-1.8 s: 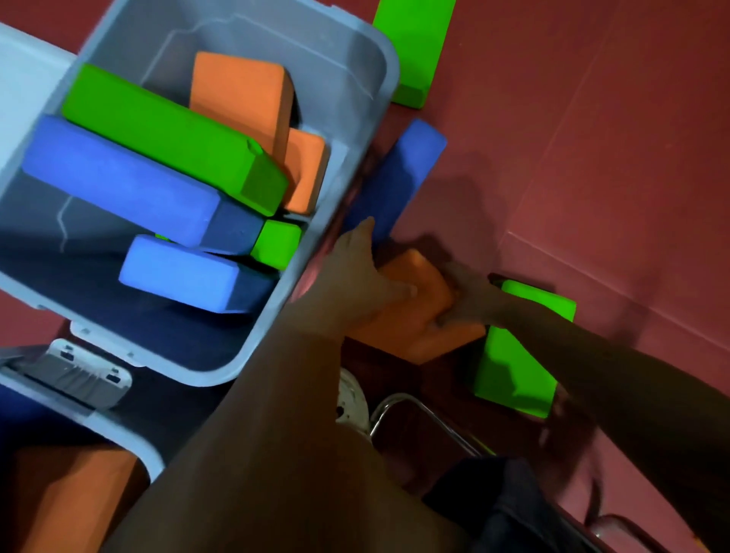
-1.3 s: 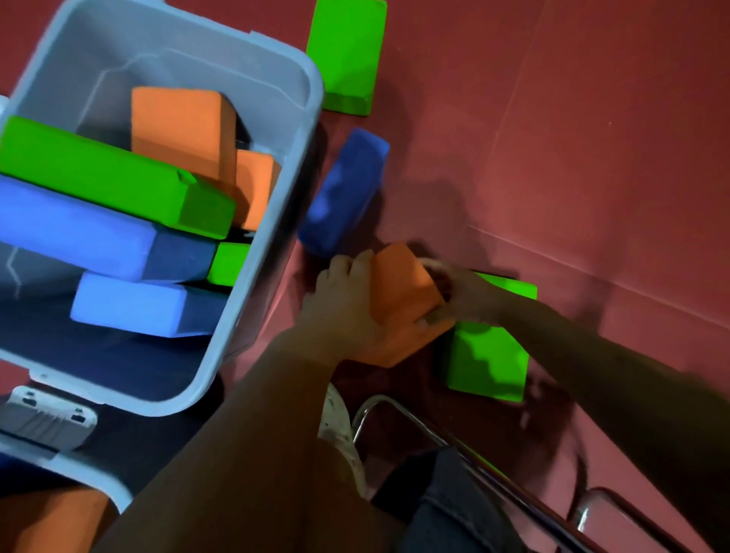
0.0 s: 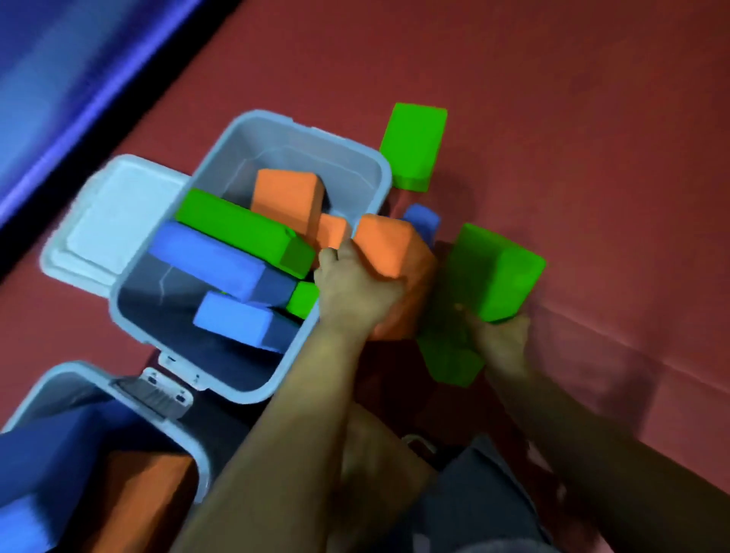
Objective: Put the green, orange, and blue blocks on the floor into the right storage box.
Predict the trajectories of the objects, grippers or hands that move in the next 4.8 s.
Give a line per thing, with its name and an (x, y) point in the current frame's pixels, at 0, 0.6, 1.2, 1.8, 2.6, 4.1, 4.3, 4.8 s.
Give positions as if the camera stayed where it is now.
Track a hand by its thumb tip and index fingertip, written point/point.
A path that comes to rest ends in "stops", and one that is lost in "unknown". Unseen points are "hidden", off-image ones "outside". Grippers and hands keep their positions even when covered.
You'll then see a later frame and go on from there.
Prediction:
orange foam block: (394, 271) (140, 170) (230, 278) (232, 306) (253, 301) stops
green foam block: (479, 299) (309, 125) (267, 188) (287, 165) stops
blue foam block: (420, 223) (420, 223) (420, 223) (420, 223) (420, 226) (435, 214) (403, 216) (77, 212)
green foam block: (413, 146) (413, 146) (413, 146) (413, 146) (413, 146) (484, 79) (459, 22) (273, 104)
left hand: (407, 281)/(353, 245) (71, 250)/outside (56, 251)/(11, 251) (329, 259)/(271, 212) (443, 236)/(410, 196) (459, 197)/(432, 132) (425, 192)/(365, 123) (45, 177)/outside
right hand: (453, 300)/(483, 310) (253, 168)/(325, 132) (200, 241)/(245, 169) (426, 224)/(461, 191) (435, 162)/(442, 175) (492, 112)/(488, 121) (474, 68)/(488, 92) (290, 165)/(321, 93)

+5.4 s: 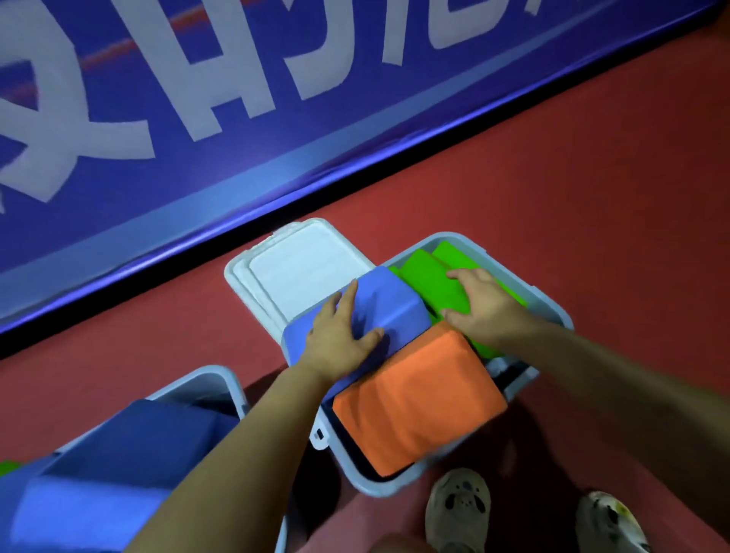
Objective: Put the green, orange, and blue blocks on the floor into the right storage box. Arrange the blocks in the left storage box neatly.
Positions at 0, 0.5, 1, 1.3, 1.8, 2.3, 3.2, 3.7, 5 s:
green foam block: (436, 291) (457, 277) (457, 277) (457, 277) (457, 277) (457, 277) (457, 277) hidden hidden
green foam block: (7, 468) (7, 468) (7, 468) (7, 468) (7, 468) (7, 468) (7, 468) (7, 468) (71, 444)
blue foam block: hidden outside outside outside outside outside (89, 426) (106, 419) (106, 419)
blue foam block: hidden (50, 544) (50, 544) (50, 544) (50, 544) (53, 526) (153, 426) (151, 410) (151, 410)
left hand: (387, 328)/(352, 278) (208, 439)/(131, 292) outside outside outside outside outside/(68, 532) outside outside
right hand: (444, 311)/(449, 271) (287, 413)/(309, 305) outside outside outside outside (16, 551)/(4, 506) outside outside

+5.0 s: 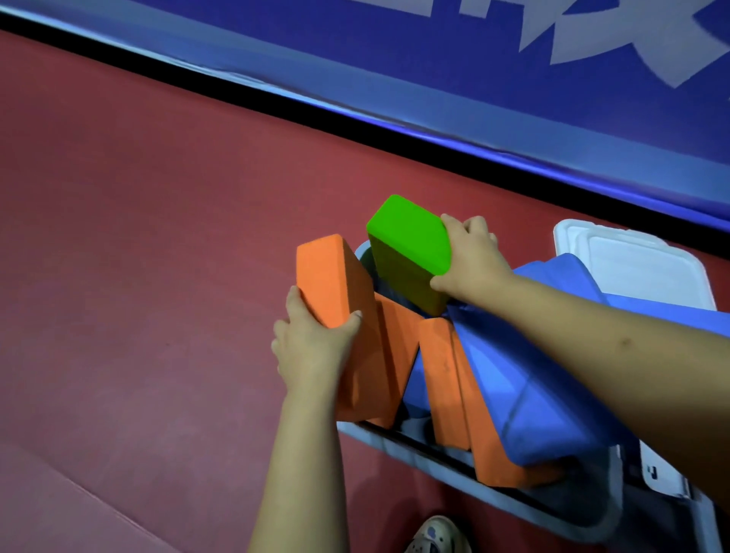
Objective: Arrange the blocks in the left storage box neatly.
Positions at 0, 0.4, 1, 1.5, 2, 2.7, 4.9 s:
green foam block: (411, 251) (450, 218) (499, 249) (427, 311) (428, 310) (446, 364) (481, 272)
orange foam block: (342, 325) (353, 366) (379, 477) (404, 477) (399, 416) (473, 502) (473, 502)
orange foam block: (396, 348) (396, 348) (396, 348) (396, 348) (396, 348) (396, 348) (390, 376)
left hand: (354, 307)/(289, 285) (352, 337)/(285, 293) (372, 450)/(324, 449) (319, 380)/(260, 393) (314, 328)/(301, 349) (320, 392)/(312, 479) (390, 377)/(331, 339)
right hand: (434, 278)/(445, 209) (473, 263)/(493, 189) (514, 326)/(573, 243) (438, 373)/(485, 307) (429, 361)/(472, 308) (436, 389)/(482, 320) (474, 310)/(521, 262)

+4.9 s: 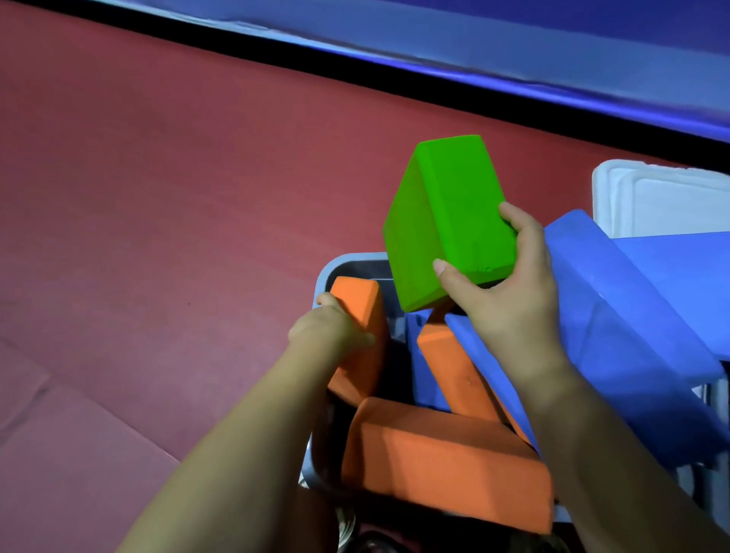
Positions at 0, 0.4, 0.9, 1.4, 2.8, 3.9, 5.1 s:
green foam block: (447, 220) (447, 224) (432, 233) (430, 246) (461, 269) (454, 269) (443, 272)
orange foam block: (447, 462) (447, 462) (447, 462) (438, 486) (415, 470) (379, 438) (393, 418)
orange foam block: (357, 333) (369, 316) (376, 323) (399, 382) stops
left hand: (373, 335)/(316, 297) (385, 320)/(329, 296) (381, 331)/(348, 326) (445, 411)/(408, 396) (351, 446)/(388, 375) (461, 414)/(405, 378) (418, 436)/(370, 369)
right hand: (437, 262)/(496, 206) (438, 261)/(492, 206) (422, 272)/(473, 212) (426, 302)/(477, 234) (470, 324)/(522, 253) (461, 337)/(503, 262) (453, 337)/(491, 265)

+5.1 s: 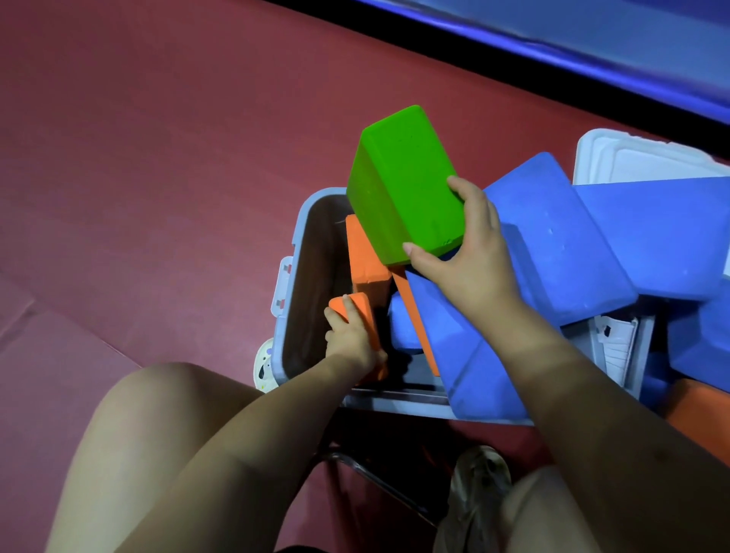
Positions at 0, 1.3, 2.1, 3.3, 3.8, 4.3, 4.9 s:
green foam block: (405, 185) (426, 191) (437, 186) (429, 165) (415, 169) (278, 315) (287, 332)
orange foam block: (357, 328) (368, 338) (360, 344) (361, 361) (361, 361) (360, 383) (366, 377)
orange foam block: (365, 257) (365, 257) (365, 257) (344, 262) (337, 276) (351, 281) (351, 281)
left hand: (380, 354)/(342, 295) (400, 371)/(357, 310) (386, 373)/(352, 311) (363, 284)/(350, 262) (353, 244)/(339, 253) (319, 288)/(278, 243) (330, 342)/(277, 287)
right hand: (409, 244)/(448, 181) (421, 248)/(464, 191) (425, 247)/(468, 190) (427, 230)/(475, 179) (412, 230)/(459, 178) (349, 411)/(334, 327) (504, 366)/(554, 342)

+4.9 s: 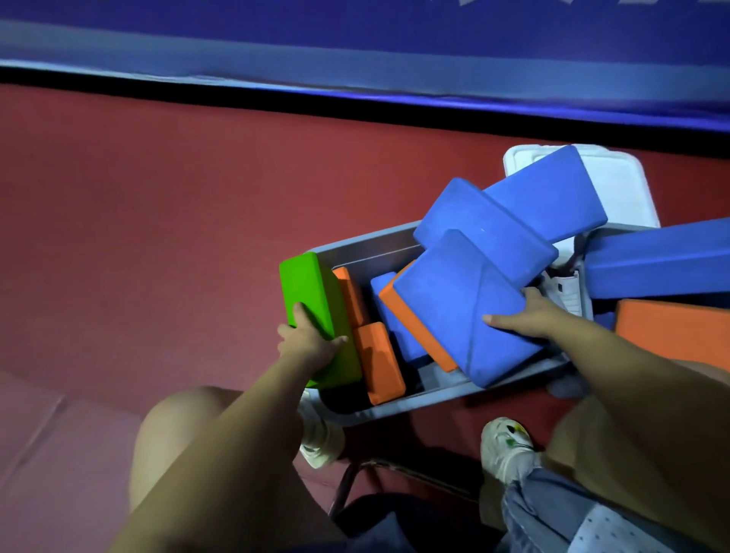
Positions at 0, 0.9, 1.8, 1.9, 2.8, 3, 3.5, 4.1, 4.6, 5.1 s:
green foam block: (318, 319) (336, 328) (336, 328) (336, 328) (336, 328) (336, 328) (336, 328) (336, 328) (336, 328) hidden
blue foam block with crease: (468, 306) (375, 258) (304, 293) (302, 297) (287, 297) stops
blue foam block: (487, 231) (487, 231) (487, 231) (487, 231) (485, 236) (485, 219) (425, 231) (407, 240) (405, 231) (441, 259)
orange foam block: (413, 319) (483, 323) (465, 305) (465, 306) (490, 315) (490, 315) (526, 314) (478, 301) (495, 247) (592, 163)
left hand: (347, 336)/(297, 306) (358, 251)/(344, 244) (274, 285)/(286, 287) (270, 292)/(283, 292) (403, 248)/(379, 222) (477, 235)/(437, 233) (472, 213)/(380, 192) (432, 230)/(389, 187) (425, 228)/(371, 186) (440, 241)/(371, 211)
right hand: (482, 320)/(516, 298) (445, 267)/(438, 283) (470, 348)/(494, 322) (470, 339)/(493, 320) (488, 258)/(525, 258) (466, 269)/(525, 272) (424, 310)/(482, 261) (466, 356)/(486, 297) (493, 274)/(523, 253) (632, 166)/(624, 157)

